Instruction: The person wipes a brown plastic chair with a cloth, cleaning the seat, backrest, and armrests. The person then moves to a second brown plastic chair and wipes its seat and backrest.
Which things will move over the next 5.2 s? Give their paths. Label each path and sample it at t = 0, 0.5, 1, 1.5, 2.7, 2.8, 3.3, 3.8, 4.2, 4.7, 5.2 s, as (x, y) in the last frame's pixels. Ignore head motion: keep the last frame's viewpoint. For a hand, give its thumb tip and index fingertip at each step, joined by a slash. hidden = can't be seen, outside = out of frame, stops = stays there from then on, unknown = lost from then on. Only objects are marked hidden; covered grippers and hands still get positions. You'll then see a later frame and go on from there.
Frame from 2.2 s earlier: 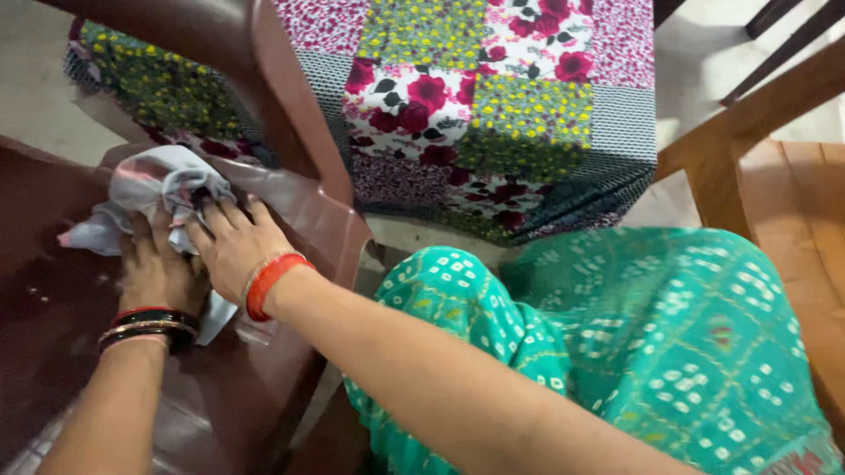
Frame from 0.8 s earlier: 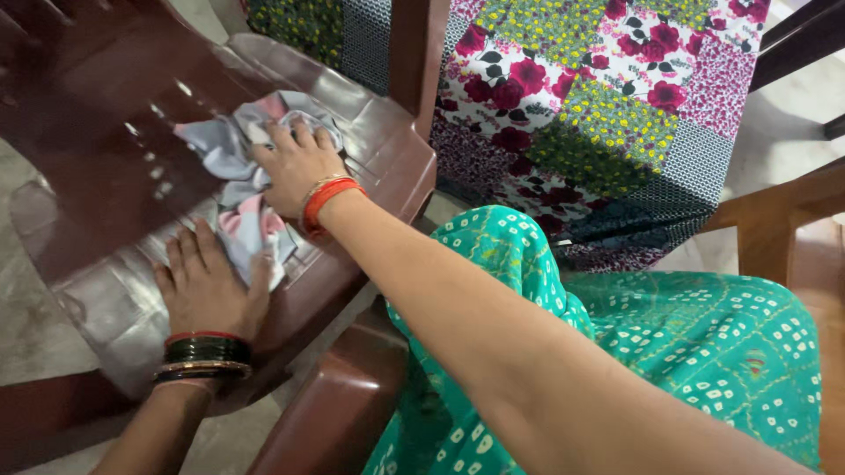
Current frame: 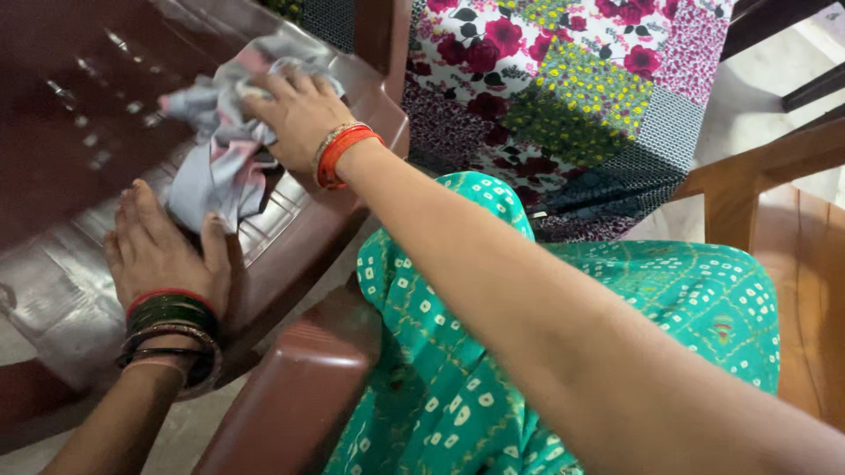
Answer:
grey and pink cloth: (238, 132) (267, 167) (252, 179) (267, 159) (261, 102) (242, 131) (241, 113) (322, 94) (320, 79) (299, 56) (244, 147)
left hand: (212, 220)/(131, 182) (207, 213)/(157, 185) (216, 216)/(167, 181) (225, 253)/(218, 194) (180, 165)/(149, 136) (177, 165)/(143, 124) (185, 153)/(150, 124) (269, 117)/(259, 113) (296, 97)/(256, 62) (274, 122)/(248, 94) (182, 190)/(156, 158)
right hand: (263, 141)/(235, 84) (285, 187)/(269, 127) (265, 238)/(239, 173) (292, 186)/(266, 138) (276, 146)/(265, 97) (244, 193)/(229, 124) (237, 185)/(237, 142) (312, 148)/(285, 114) (307, 129)/(290, 97) (288, 93)/(284, 64) (254, 190)/(224, 122)

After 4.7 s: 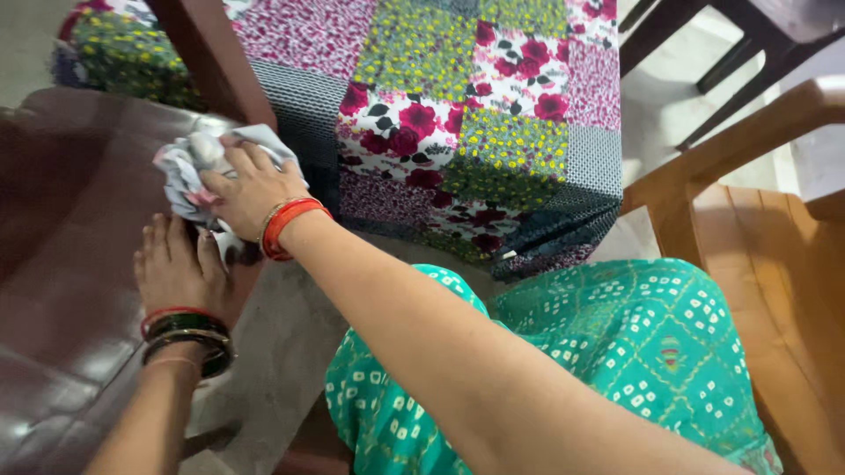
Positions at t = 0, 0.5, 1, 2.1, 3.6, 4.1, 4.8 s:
grey and pink cloth: (218, 169) (172, 281) (143, 299) (145, 344) (157, 253) (171, 232) (143, 293)
left hand: (205, 237)/(173, 214) (110, 344)/(78, 314) (84, 356)/(39, 335) (72, 353)/outside (123, 322)/(52, 307) stops
right hand: (212, 207)/(204, 179) (191, 321)/(145, 261) (159, 326)/(124, 293) (182, 386)/(123, 374) (174, 302)/(153, 286) (166, 274)/(161, 242) (164, 338)/(128, 307)

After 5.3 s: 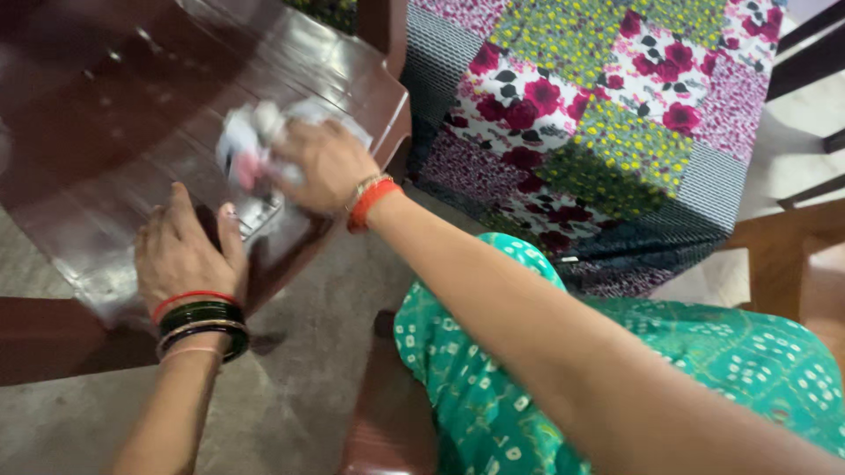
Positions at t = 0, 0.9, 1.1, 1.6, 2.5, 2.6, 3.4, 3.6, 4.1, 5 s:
grey and pink cloth: (277, 142) (332, 132) (344, 115) (331, 136) (246, 279) (260, 249) (291, 205) (223, 272) (265, 223) (278, 150)
left hand: (228, 208)/(175, 190) (244, 175)/(213, 163) (249, 173)/(214, 160) (250, 168)/(216, 156) (218, 322)/(164, 261) (239, 326)/(171, 260) (275, 347)/(171, 257) (255, 333)/(194, 274) (205, 253)/(141, 217) (208, 241)/(148, 212)
right hand: (271, 179)/(269, 146) (320, 180)/(321, 143) (314, 148)/(330, 115) (317, 180)/(323, 142) (277, 326)/(232, 312) (306, 286)/(251, 261) (309, 244)/(277, 192) (244, 320)/(195, 261) (268, 266)/(269, 238) (255, 193)/(255, 165)

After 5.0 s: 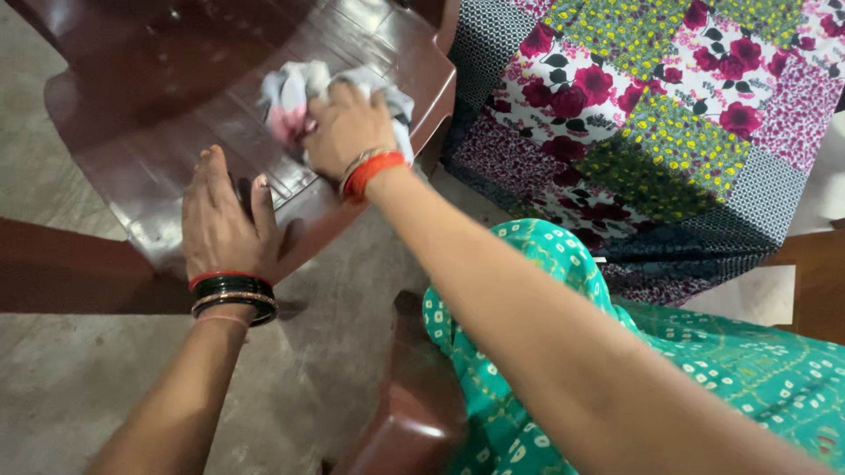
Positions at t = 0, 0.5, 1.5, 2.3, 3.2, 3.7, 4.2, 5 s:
grey and pink cloth: (330, 108) (322, 118) (318, 114) (339, 81) (303, 116) (218, 46) (356, 73) (284, 235)
brown plastic armchair with slotted back: (244, 92) (244, 92) (244, 92) (244, 92) (244, 92) (244, 92) (244, 92) (323, 127)
left hand: (260, 181)/(210, 147) (262, 186)/(215, 153) (256, 194)/(227, 166) (296, 140)/(253, 111) (270, 127)/(231, 106) (313, 146)/(274, 109) (298, 148)/(267, 120) (202, 273)/(182, 246)
right hand: (304, 146)/(306, 121) (302, 152)/(305, 126) (312, 144)/(316, 125) (332, 118)/(323, 87) (303, 158)/(295, 133) (232, 82)/(217, 43) (340, 114)/(349, 72) (321, 270)/(283, 225)

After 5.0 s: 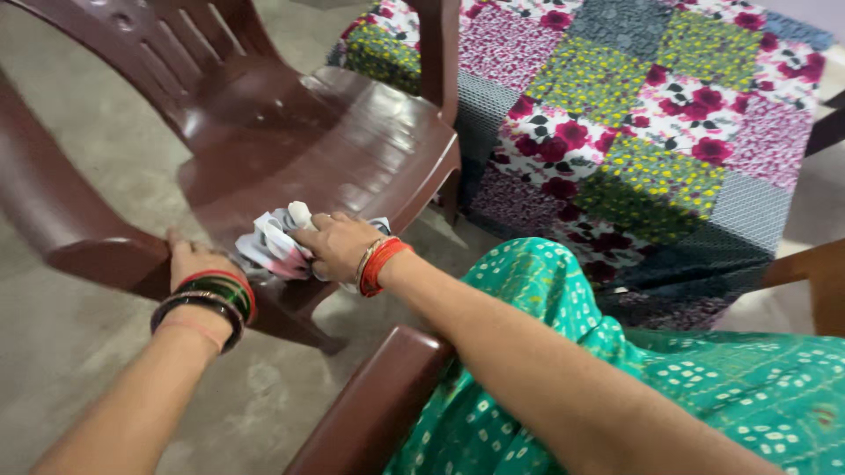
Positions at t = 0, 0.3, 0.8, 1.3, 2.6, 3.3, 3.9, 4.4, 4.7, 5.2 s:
grey and pink cloth: (293, 244) (307, 250) (295, 222) (80, 224) (103, 278) (173, 245) (256, 272) (155, 244) (122, 262) (208, 288)
brown plastic armchair with slotted back: (317, 165) (301, 159) (308, 180) (322, 178) (193, 174) (165, 193) (196, 192) (180, 180) (172, 173) (162, 218)
left hand: (237, 279)/(224, 263) (187, 256)/(180, 251) (230, 280)/(212, 278) (72, 239)/(60, 201) (84, 289)/(73, 276) (19, 201)/(71, 185) (165, 208)/(156, 216) outside (13, 227)/(21, 272) (128, 264)/(136, 276)
right hand: (321, 269)/(293, 238) (329, 269)/(304, 247) (315, 245)/(306, 226) (114, 265)/(121, 229) (166, 319)/(145, 284) (159, 226)/(206, 228) (207, 204)/(231, 217) (38, 260)/(78, 250) (83, 343)/(58, 269) (212, 366)/(186, 293)

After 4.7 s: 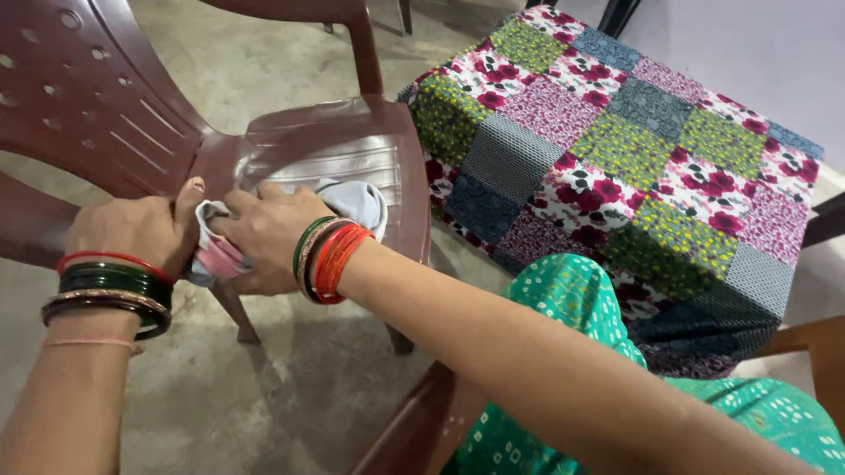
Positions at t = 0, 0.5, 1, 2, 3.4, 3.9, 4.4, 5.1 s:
grey and pink cloth: (271, 231) (334, 261) (257, 254) (82, 118) (118, 164) (353, 240) (445, 208) (474, 203)
brown plastic armchair with slotted back: (317, 172) (319, 198) (358, 196) (374, 182) (369, 198) (408, 202) (406, 180) (375, 202)
left hand: (189, 194)/(165, 234) (277, 232)/(265, 248) (202, 212)/(159, 240) outside (92, 94)/(32, 92) (300, 214)/(273, 230) (381, 226)/(358, 240) (374, 218)/(346, 202)
right hand: (232, 288)/(223, 229) (330, 323)/(311, 264) (248, 317)/(244, 281) (64, 128)/(41, 110) (99, 212)/(110, 205) (316, 297)/(318, 279) (394, 251)/(402, 236) (429, 230)/(440, 225)

